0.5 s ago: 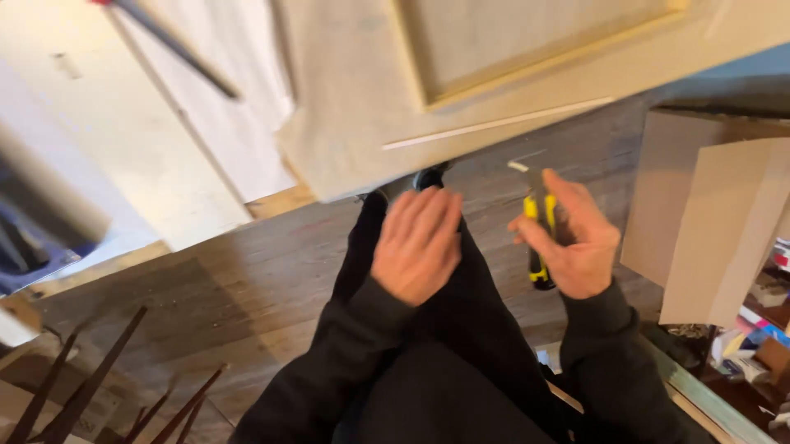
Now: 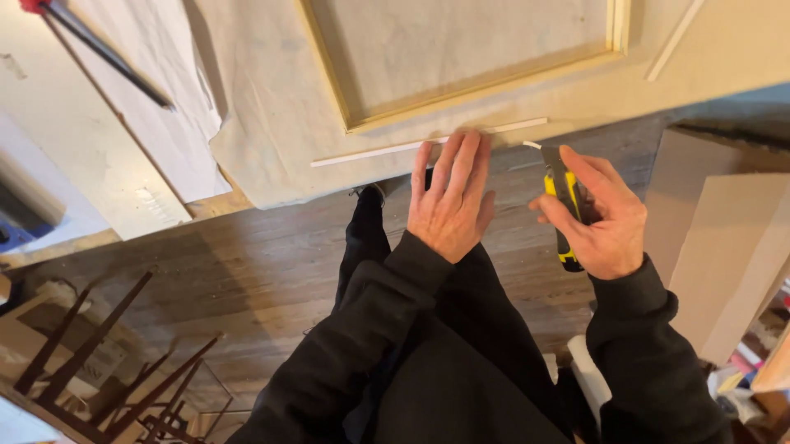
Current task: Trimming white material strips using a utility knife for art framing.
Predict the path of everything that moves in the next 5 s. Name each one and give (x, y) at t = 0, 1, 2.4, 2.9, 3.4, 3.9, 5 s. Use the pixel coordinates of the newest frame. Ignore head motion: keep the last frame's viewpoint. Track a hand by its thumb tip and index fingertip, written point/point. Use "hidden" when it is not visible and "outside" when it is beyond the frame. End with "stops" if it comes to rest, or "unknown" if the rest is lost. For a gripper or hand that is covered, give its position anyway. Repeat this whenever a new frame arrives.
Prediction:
yellow and black utility knife: (564, 210) (556, 179) (553, 178) (555, 180) (564, 189) (519, 230) (228, 256)
small white strip snippet: (532, 144) (506, 127) (507, 126) hidden hidden hidden hidden
left hand: (485, 194)/(484, 139) (491, 173)/(500, 130) (506, 172)/(502, 124) (503, 171)/(502, 124) (502, 186)/(505, 121) (463, 191)/(471, 156) (222, 248)/(202, 219)
right hand: (543, 206)/(559, 157) (532, 173)/(540, 126) (526, 174)/(533, 128) (531, 172)/(536, 127) (542, 186)/(551, 137) (501, 218)/(525, 170) (226, 251)/(206, 215)

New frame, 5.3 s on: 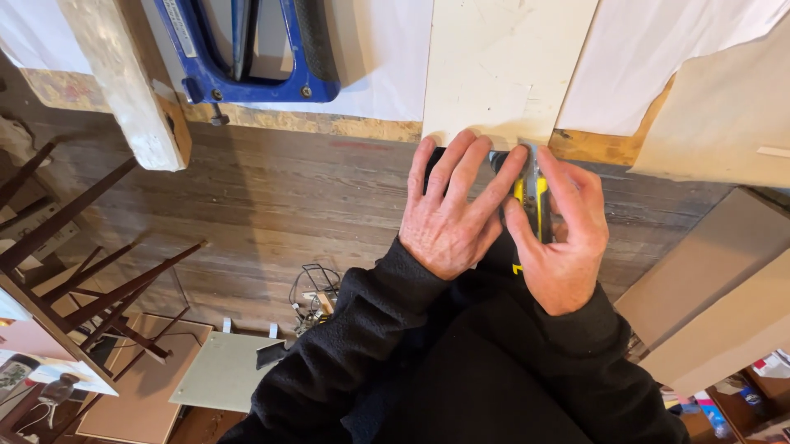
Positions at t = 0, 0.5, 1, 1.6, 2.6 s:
yellow and black utility knife: (531, 207) (532, 204) (533, 200) (534, 203) (609, 232)
left hand: (501, 191)/(527, 150) (499, 193)/(525, 146) (499, 193)/(524, 146) (497, 190)/(518, 141) (487, 200)/(485, 152)
right hand: (506, 197)/(539, 148) (505, 197)/(535, 145) (510, 196)/(538, 143) (506, 196)/(537, 149) (578, 239)/(623, 181)

